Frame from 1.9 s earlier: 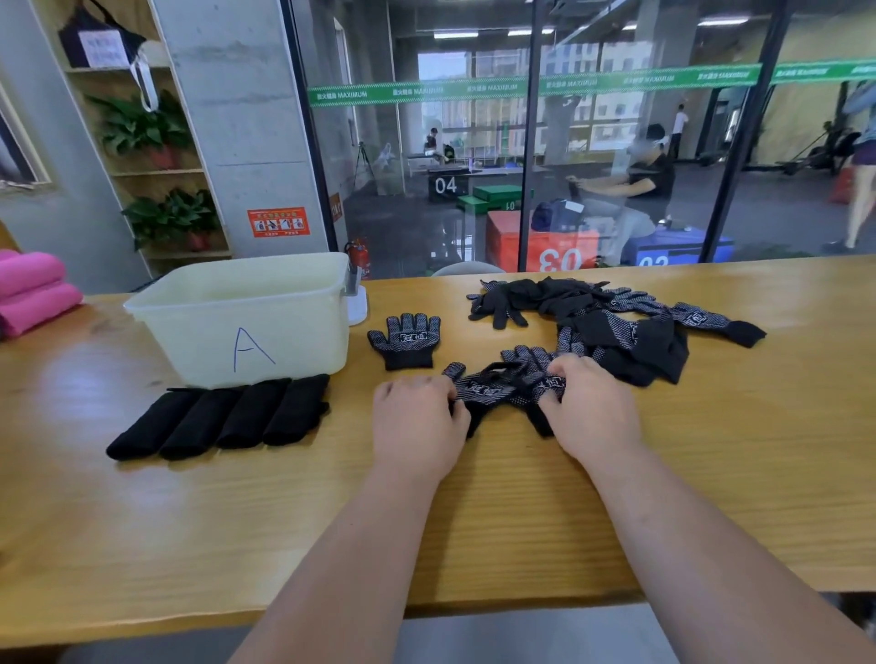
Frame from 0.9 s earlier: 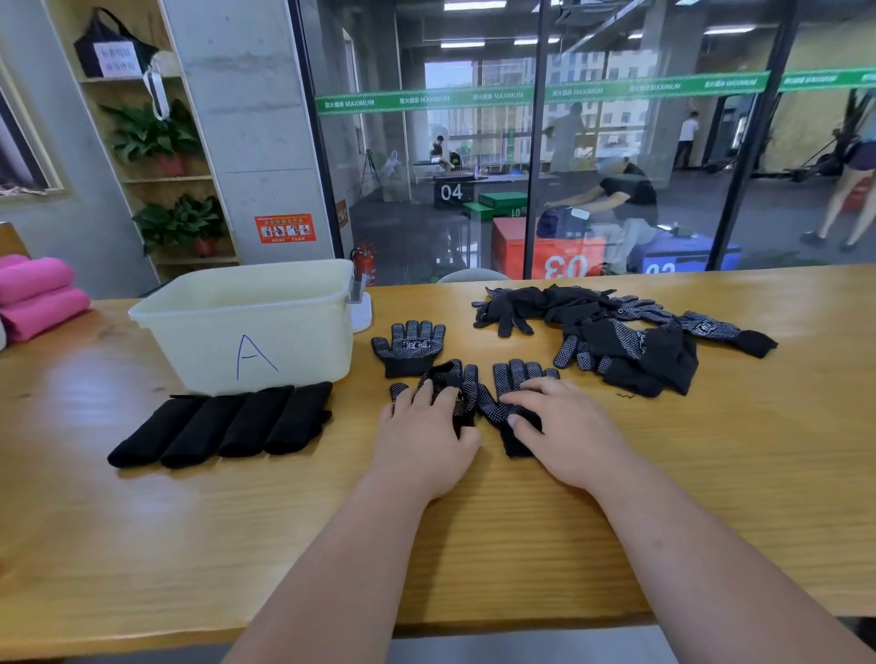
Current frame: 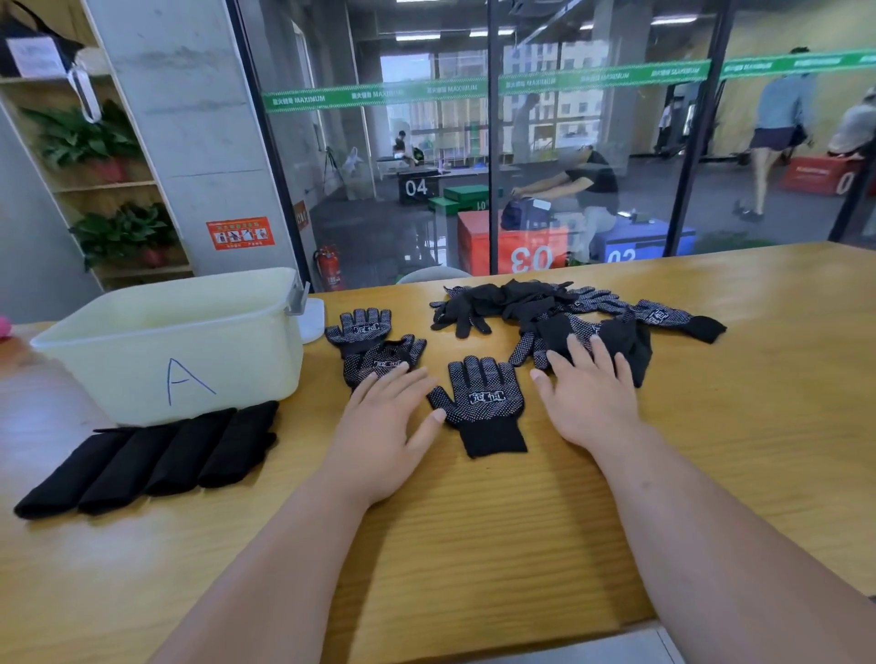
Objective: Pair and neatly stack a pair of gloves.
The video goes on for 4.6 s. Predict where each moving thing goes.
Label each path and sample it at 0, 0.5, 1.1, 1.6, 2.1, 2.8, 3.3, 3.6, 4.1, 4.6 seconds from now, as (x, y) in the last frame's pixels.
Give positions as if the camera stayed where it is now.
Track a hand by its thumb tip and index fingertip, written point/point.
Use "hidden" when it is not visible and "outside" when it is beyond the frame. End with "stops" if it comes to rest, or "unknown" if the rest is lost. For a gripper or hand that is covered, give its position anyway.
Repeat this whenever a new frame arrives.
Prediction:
black dotted grip glove: (485, 403) (485, 403) (485, 403) (485, 403) (485, 403) (485, 403) (485, 403) (469, 408) (448, 415) (454, 445)
black dotted grip glove: (575, 333) (567, 331) (443, 378) (436, 374) stops
black dotted grip glove: hidden hidden hidden hidden hidden (579, 351) (576, 338) (418, 375) (407, 374) (414, 391)
left hand: (438, 407)/(438, 373) (445, 415)/(443, 385) (424, 413)/(432, 392) (427, 404)/(405, 372) (431, 404)/(418, 370) (446, 418)/(442, 388) (450, 413)/(447, 384) (411, 387)/(414, 371) (422, 394)/(378, 330) (373, 377)/(376, 367)
right hand: (537, 366)/(552, 348) (536, 357)/(554, 336) (455, 421)/(441, 412) (521, 374)/(530, 360) (544, 374)/(582, 366) (531, 374)/(578, 363) (503, 347)/(523, 307) (441, 409)/(408, 362) (466, 419)/(449, 415) (461, 436)/(459, 441)

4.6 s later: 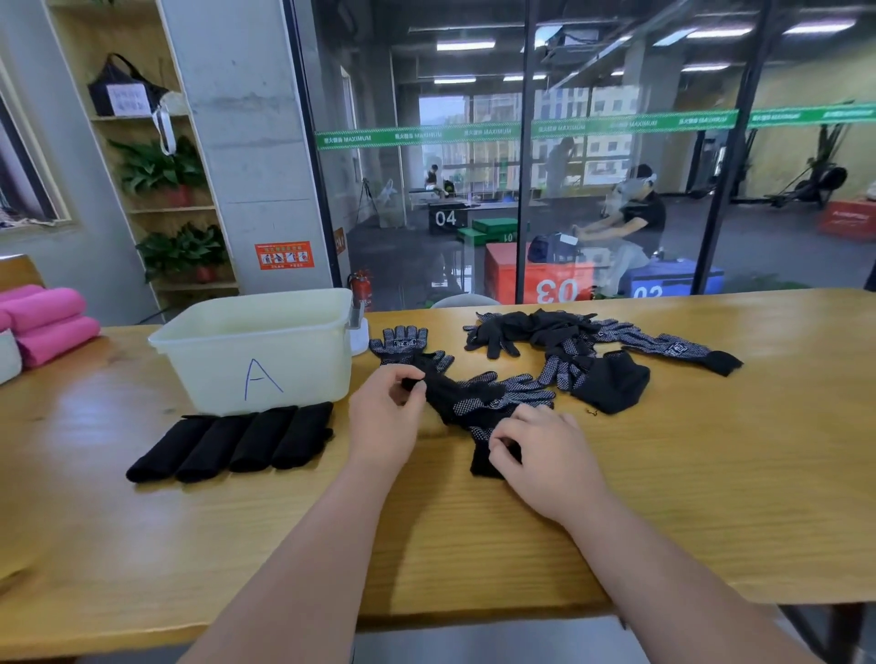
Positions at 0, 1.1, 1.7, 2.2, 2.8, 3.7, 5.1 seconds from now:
black dotted grip glove: (493, 438) (508, 473) (505, 475) (508, 457) (512, 459) (508, 462) (505, 455)
black dotted grip glove: (512, 393) (512, 393) (512, 393) (479, 375) (472, 379) stops
black dotted grip glove: (456, 397) (421, 457) (392, 454) (395, 443) (409, 465) (415, 483) (407, 478)
left hand: (421, 383)/(424, 375) (388, 472)/(412, 469) (463, 437)/(460, 417) (461, 403)/(454, 375) (439, 462)/(407, 428) (427, 479)/(412, 430) (414, 481)/(418, 442)
right hand: (494, 438)/(492, 445) (500, 449)/(498, 460) (499, 447)/(500, 458) (485, 443)/(494, 434) (476, 456)/(487, 414) (495, 462)/(494, 447) (488, 457)/(501, 424)

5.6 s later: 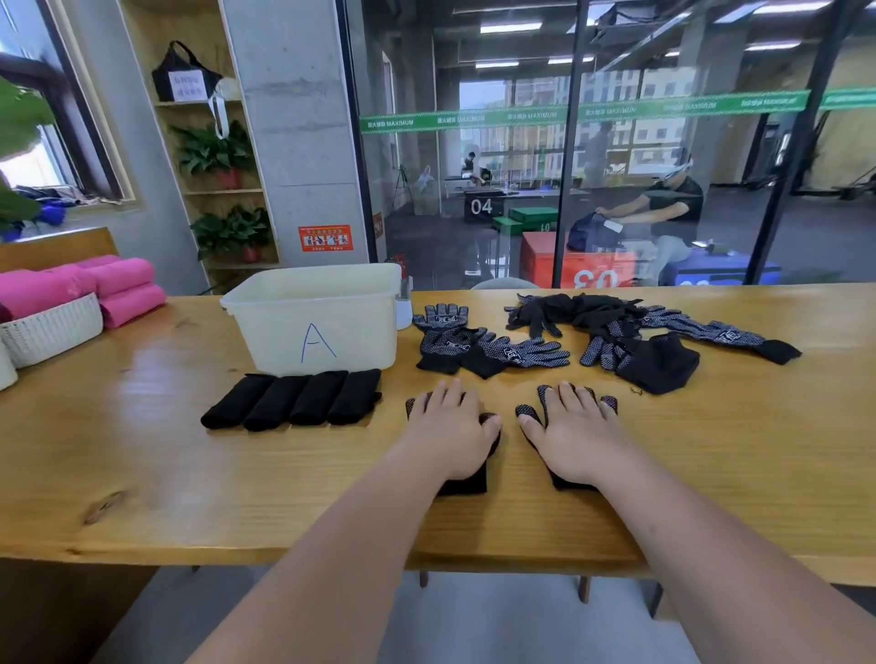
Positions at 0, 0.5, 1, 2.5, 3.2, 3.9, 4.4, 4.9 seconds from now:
black dotted grip glove: (564, 431) (568, 431) (554, 445) (536, 423) (534, 449) stops
black dotted grip glove: (460, 441) (455, 436) (451, 450) (450, 432) (558, 405) (556, 413) (551, 356) (547, 329)
left hand: (496, 412)/(472, 382) (498, 420)/(469, 384) (489, 424)/(464, 393) (456, 408)/(453, 416) (522, 418)/(511, 391) (503, 456)/(488, 398) (501, 449)/(477, 392) (505, 464)/(474, 385)
right hand: (522, 409)/(551, 382) (520, 411)/(542, 381) (529, 411)/(538, 383) (551, 436)/(528, 421) (606, 392)/(600, 399) (607, 395)/(605, 380) (570, 321)/(559, 312) (565, 278)/(559, 263)

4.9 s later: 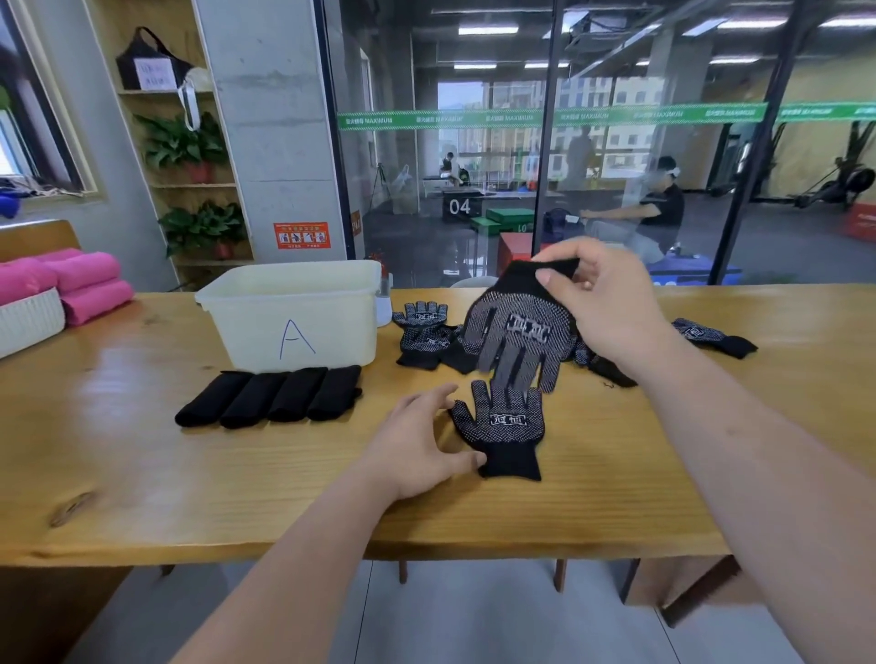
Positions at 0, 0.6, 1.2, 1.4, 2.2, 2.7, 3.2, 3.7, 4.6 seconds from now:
black dotted grip glove: (524, 324) (497, 402) (498, 418) (500, 418) (495, 422) (494, 429) (488, 430) (494, 426) (496, 422)
left hand: (484, 456)/(453, 380) (488, 458)/(450, 373) (495, 460)/(452, 374) (498, 462)/(454, 376) (498, 455)/(459, 401) (492, 451)/(452, 391) (464, 417)/(448, 378) (485, 444)/(465, 409) (482, 463)/(488, 442)
right hand: (541, 275)/(535, 261) (517, 415)/(510, 407) (507, 452)/(509, 454) (505, 456)/(510, 456) (506, 424)/(501, 408) (461, 407)/(471, 381) (444, 418)/(457, 381) (502, 439)/(495, 404) (510, 470)/(514, 458)

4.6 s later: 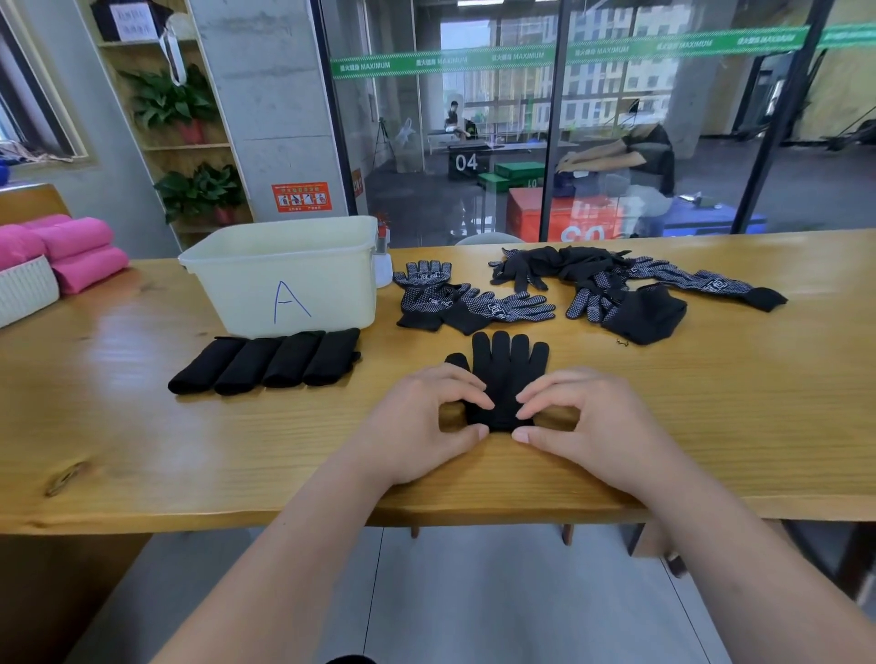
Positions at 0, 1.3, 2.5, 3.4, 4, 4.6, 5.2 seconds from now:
black dotted grip glove: (501, 390) (502, 393) (502, 397) (501, 390) (506, 395) (494, 407) (460, 400)
black dotted grip glove: (501, 383) (502, 386) (502, 394) (501, 389) (506, 395) (494, 407) (460, 400)
left hand: (486, 427)/(493, 405) (477, 401)/(479, 393) (472, 390)/(484, 363) (481, 393)/(481, 368) (467, 390)/(478, 375) (467, 387)/(472, 369) (424, 365)/(425, 344)
right hand: (516, 433)/(520, 421) (524, 406)/(529, 394) (530, 389)/(526, 369) (533, 404)/(517, 370) (539, 386)/(536, 367) (519, 405)/(503, 402) (455, 402)/(454, 361)

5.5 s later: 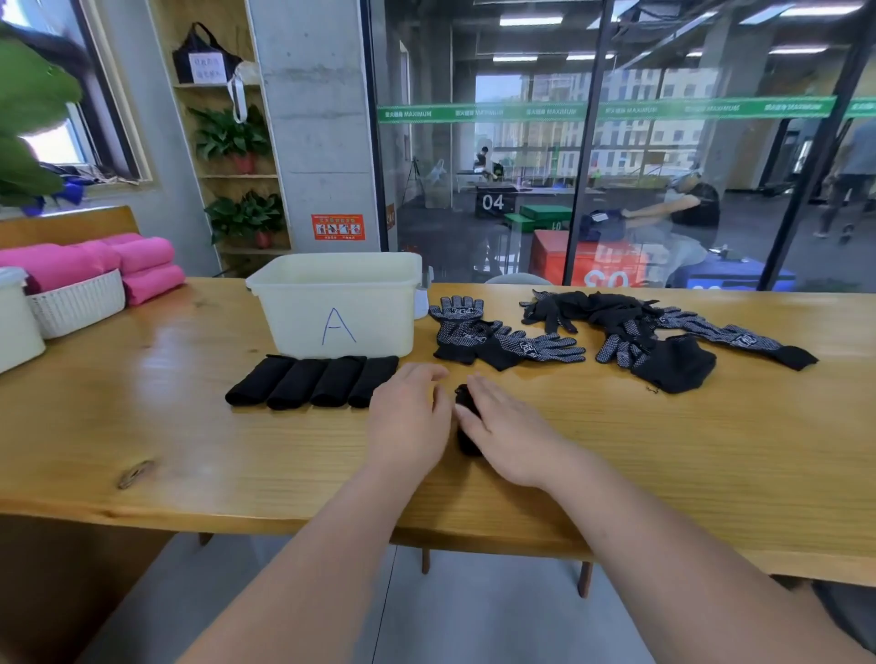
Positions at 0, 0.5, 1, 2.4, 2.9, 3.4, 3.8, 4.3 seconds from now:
black dotted grip glove: (467, 419) (430, 400) (410, 381) hidden (408, 377) stops
black dotted grip glove: (531, 349) (531, 349) (531, 349) (531, 349) (531, 349) (541, 370) (541, 377) (552, 375)
black dotted grip glove: (467, 419) (430, 400) (410, 381) hidden (408, 377) stops
left hand: (438, 383)/(446, 370) (379, 382)/(375, 356) (374, 382)/(369, 356) (457, 387)/(447, 365) (527, 373)/(510, 344) (525, 382)/(532, 368) (534, 391)/(526, 365) (532, 385)/(537, 370)
right hand: (459, 408)/(468, 373) (421, 400)/(428, 366) (414, 383)/(415, 357) (498, 385)/(504, 361) (557, 378)/(562, 362) (553, 383)/(547, 380) (553, 390)/(549, 365) (602, 381)/(621, 372)

